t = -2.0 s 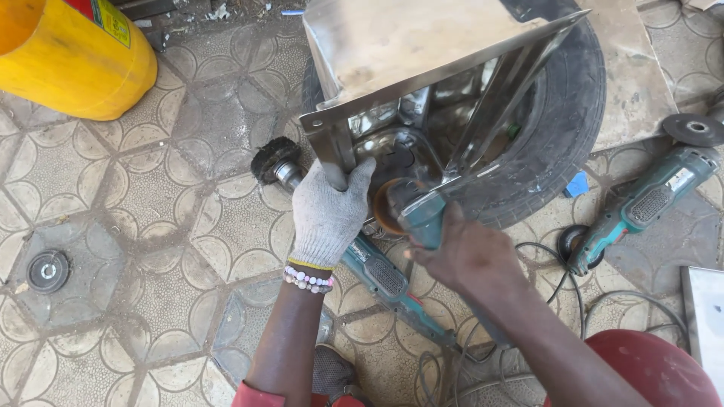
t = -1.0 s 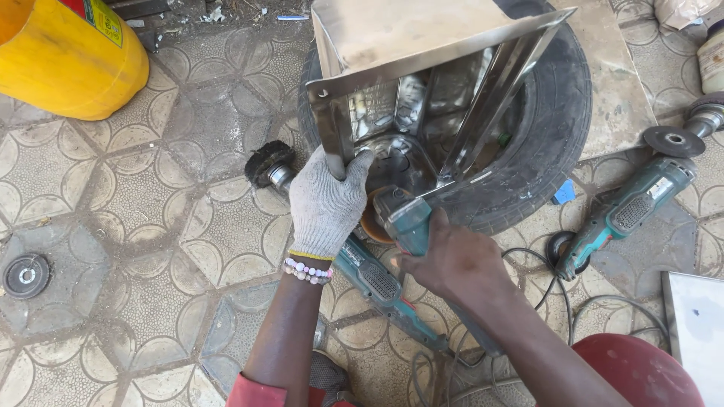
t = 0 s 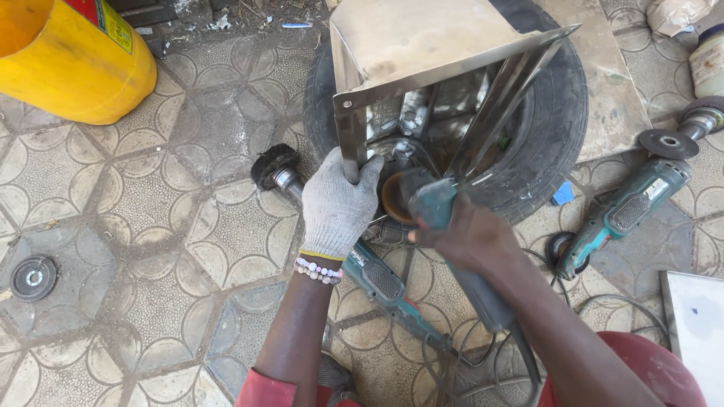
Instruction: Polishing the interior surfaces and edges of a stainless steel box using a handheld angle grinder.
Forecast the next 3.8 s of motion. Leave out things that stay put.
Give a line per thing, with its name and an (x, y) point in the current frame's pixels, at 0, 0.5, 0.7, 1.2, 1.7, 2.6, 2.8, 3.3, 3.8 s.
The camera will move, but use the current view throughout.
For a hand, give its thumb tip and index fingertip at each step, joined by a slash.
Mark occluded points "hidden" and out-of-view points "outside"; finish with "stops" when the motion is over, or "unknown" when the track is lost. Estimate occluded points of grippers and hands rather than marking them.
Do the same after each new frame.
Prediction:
stainless steel box: (428, 95) (421, 91) (421, 96) (424, 93) (425, 91) (415, 87) (412, 90) (404, 99) (389, 94)
teal and grey angle grinder with orange disc: (455, 243) (440, 230) (454, 230) (439, 224) (441, 207) (481, 235) (527, 283) (606, 268) (535, 278)
left hand: (380, 156)/(365, 170) (380, 154)/(362, 166) (379, 158)/(361, 170) (378, 155)/(363, 165) (379, 157)/(363, 168) (376, 158)/(359, 168) (374, 150)/(360, 165) (372, 155)/(353, 166) (367, 163)/(359, 169)
right hand: (407, 235)/(453, 217) (385, 220)/(433, 201) (412, 221)/(450, 200) (397, 223)/(437, 204) (400, 205)/(444, 185) (431, 224)/(467, 206) (493, 260)/(494, 260) (604, 243)/(568, 241) (544, 274)/(516, 259)

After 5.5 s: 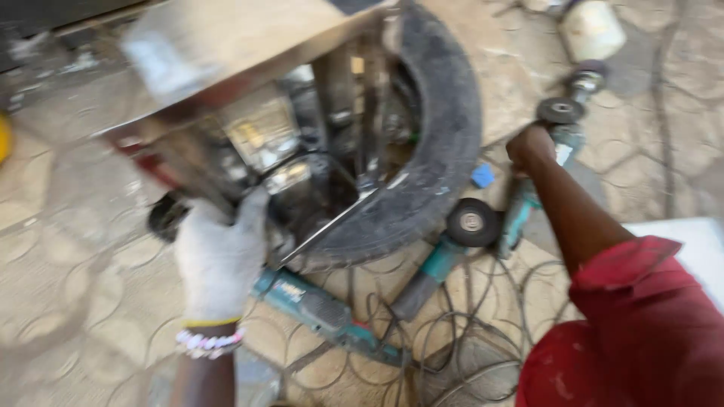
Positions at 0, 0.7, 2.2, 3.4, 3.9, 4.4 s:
stainless steel box: (277, 113) (289, 123) (295, 112) (303, 111) (292, 113) (299, 113)
blue polishing compound block: (482, 175) (401, 229) (305, 218) (326, 204) (324, 223) (320, 222)
left hand: (258, 192)/(243, 230) (267, 196)/(248, 202) (267, 192)/(248, 196) stops
right hand: (515, 157)/(520, 154) (412, 244)/(397, 209) (304, 234)/(299, 220) (321, 227)/(322, 216) (324, 237)/(319, 225) (339, 240)/(330, 238)

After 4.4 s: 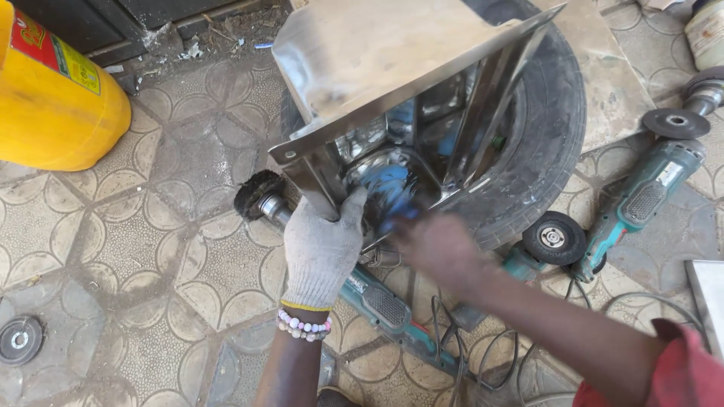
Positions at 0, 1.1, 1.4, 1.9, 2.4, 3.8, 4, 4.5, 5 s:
stainless steel box: (402, 109) (385, 111) (383, 113) (388, 106) (392, 110) (418, 109) (417, 111) (418, 107) (427, 108)
teal and grey angle grinder with orange disc: (515, 269) (515, 269) (515, 269) (515, 280) (590, 360) (457, 263) (438, 227) (426, 213) (432, 246)
blue polishing compound block: (399, 218) (594, 191) (577, 174) stops
left hand: (361, 180)/(342, 183) (360, 190)/(347, 208) (361, 185)/(331, 196) (360, 178)/(350, 189) (360, 186)/(346, 220) (359, 212)/(349, 227) (361, 211)/(352, 225) (363, 207)/(359, 217) (369, 209)/(362, 209)
right hand: (415, 239)/(403, 235) (585, 187)/(603, 182) (575, 260)/(566, 256) (505, 259)/(518, 272) (581, 318)/(552, 282) (432, 253)/(460, 226) (410, 222)/(444, 200) (404, 196)/(443, 185) (408, 232)/(455, 213)

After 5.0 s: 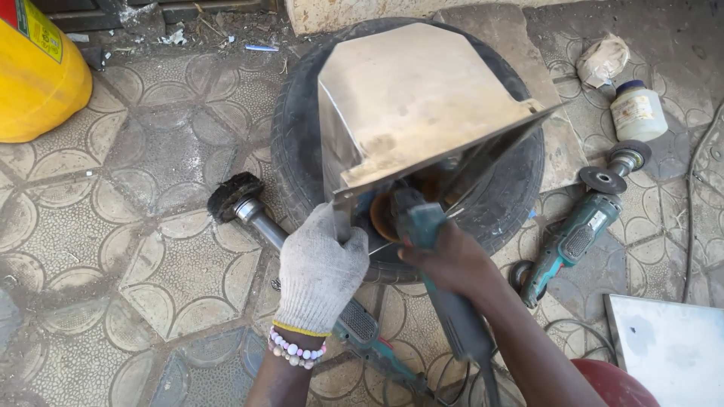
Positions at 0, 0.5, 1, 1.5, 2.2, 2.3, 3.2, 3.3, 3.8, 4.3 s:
stainless steel box: (421, 141) (415, 140) (414, 138) (410, 137) (408, 133) (405, 134) (435, 155) (421, 160) (407, 167) (389, 190)
teal and grey angle grinder with orange disc: (439, 267) (437, 267) (432, 282) (414, 315) (432, 292) (423, 300) (455, 338) (473, 347) (463, 347) (441, 332)
left hand: (357, 227)/(349, 226) (352, 220)/(344, 233) (352, 217)/(342, 228) (342, 229)/(330, 245) (342, 216)/(336, 226) (343, 216)/(338, 225) (359, 244)/(352, 267) (355, 249)/(344, 273) (348, 254)/(345, 283) (342, 273)/(345, 303)
right hand: (390, 252)/(429, 238) (397, 259)/(432, 247) (402, 278)/(431, 263) (377, 305)/(418, 270) (404, 287)/(437, 270) (396, 296)/(427, 276) (427, 341)/(463, 319) (439, 347)/(479, 327) (433, 338)/(469, 319) (419, 338)/(453, 323)

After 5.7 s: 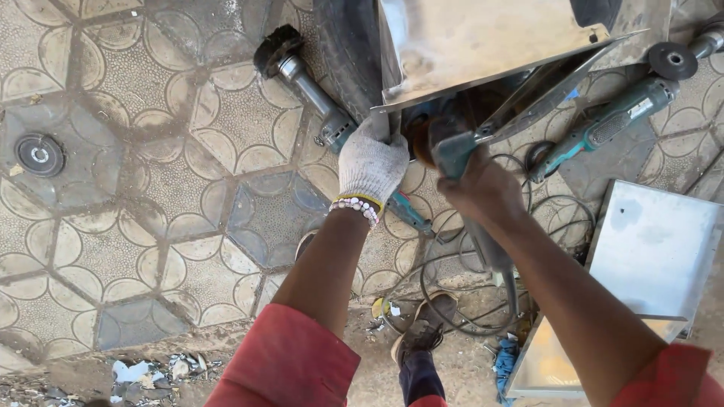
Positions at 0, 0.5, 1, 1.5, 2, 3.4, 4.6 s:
stainless steel box: (486, 62) (485, 67) (488, 70) (489, 70) (497, 71) (497, 69) (452, 110)
teal and grey angle grinder with orange disc: (466, 187) (446, 145) (453, 145) (463, 169) (473, 186) (466, 141) (466, 194)
left hand: (398, 136)/(392, 130) (398, 135)/(391, 132) (392, 142)/(390, 142) (399, 133)/(397, 130) (399, 134)/(395, 127) (398, 135)/(396, 129) (380, 151)/(377, 147)
right hand: (444, 181)/(476, 168) (414, 139)/(455, 125) (408, 129)/(407, 103) (427, 164)/(459, 144) (440, 181)/(470, 161) (413, 118)/(444, 89) (427, 147)/(420, 132)

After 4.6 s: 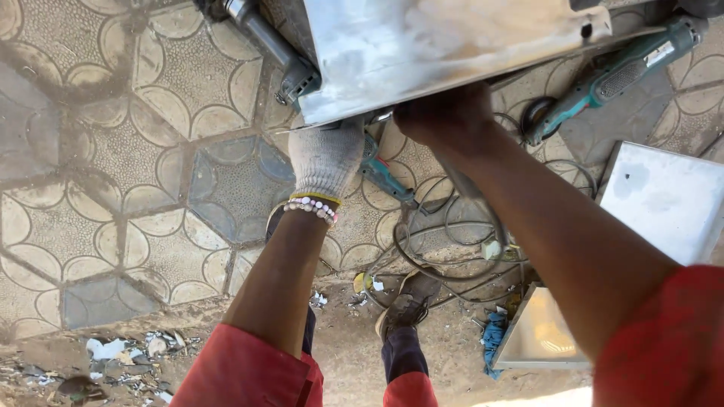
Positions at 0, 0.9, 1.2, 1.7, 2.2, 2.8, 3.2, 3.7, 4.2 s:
stainless steel box: (436, 57) (469, 9) (472, 7) (480, 3) outside outside (469, 10) (470, 5) (492, 7)
teal and grey angle grinder with orange disc: (450, 158) (449, 145) (451, 104) (444, 106) (449, 125) (434, 129) (463, 148) (454, 120) (463, 168)
left hand: (351, 108)/(349, 104) (362, 86)/(356, 91) (365, 87)/(359, 86) (371, 83)/(358, 86) (366, 88)/(363, 89) (369, 80)/(367, 84) (370, 87)/(363, 90) (377, 78)/(360, 79) (378, 87)/(370, 84)
right hand: (405, 102)/(399, 84) (411, 139)/(457, 124) (419, 89)/(467, 74) (413, 86)/(466, 79) (415, 121)/(461, 103) (401, 123)/(443, 107) (430, 141)/(474, 127) (423, 105)/(473, 93) (432, 150)/(478, 141)

